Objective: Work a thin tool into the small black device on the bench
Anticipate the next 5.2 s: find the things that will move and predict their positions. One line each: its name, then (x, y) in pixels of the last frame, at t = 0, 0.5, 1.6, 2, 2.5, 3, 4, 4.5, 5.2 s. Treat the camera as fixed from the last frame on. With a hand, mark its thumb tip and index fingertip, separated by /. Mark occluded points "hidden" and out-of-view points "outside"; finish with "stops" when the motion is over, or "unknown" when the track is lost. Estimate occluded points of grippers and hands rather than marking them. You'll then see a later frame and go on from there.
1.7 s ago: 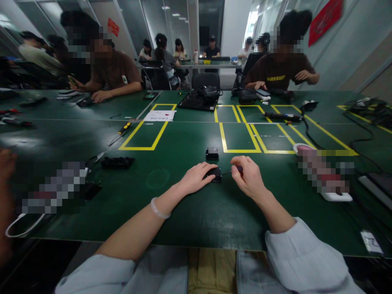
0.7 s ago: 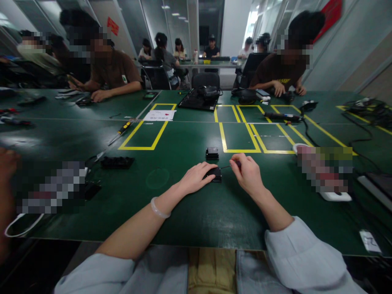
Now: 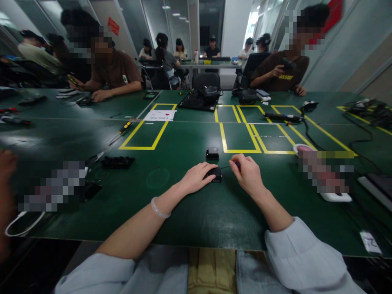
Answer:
thin screwdriver with dark handle: (235, 164) (234, 162) (225, 159) stops
right hand: (230, 163)/(231, 163) (229, 159)/(233, 162) (223, 152)/(225, 153) (222, 154)/(226, 157) (222, 154)/(223, 154) stops

